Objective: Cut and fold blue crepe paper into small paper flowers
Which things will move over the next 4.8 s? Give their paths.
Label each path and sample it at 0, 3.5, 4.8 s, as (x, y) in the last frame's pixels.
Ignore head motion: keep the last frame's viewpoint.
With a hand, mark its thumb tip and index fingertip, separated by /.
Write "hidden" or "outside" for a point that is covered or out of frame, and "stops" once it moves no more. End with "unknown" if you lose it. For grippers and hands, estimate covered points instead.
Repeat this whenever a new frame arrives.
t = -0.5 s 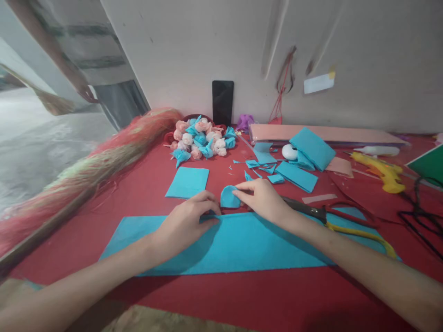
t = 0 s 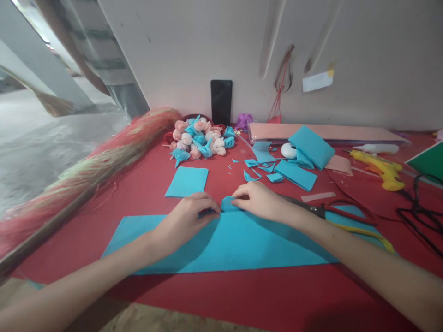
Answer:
small blue paper petal: (207, 214) (217, 211) hidden
folded blue crepe paper rectangle: (296, 175) (310, 170) (330, 208)
right hand: (225, 200)/(231, 201) (313, 171)/(312, 168) (325, 181)/(316, 195)

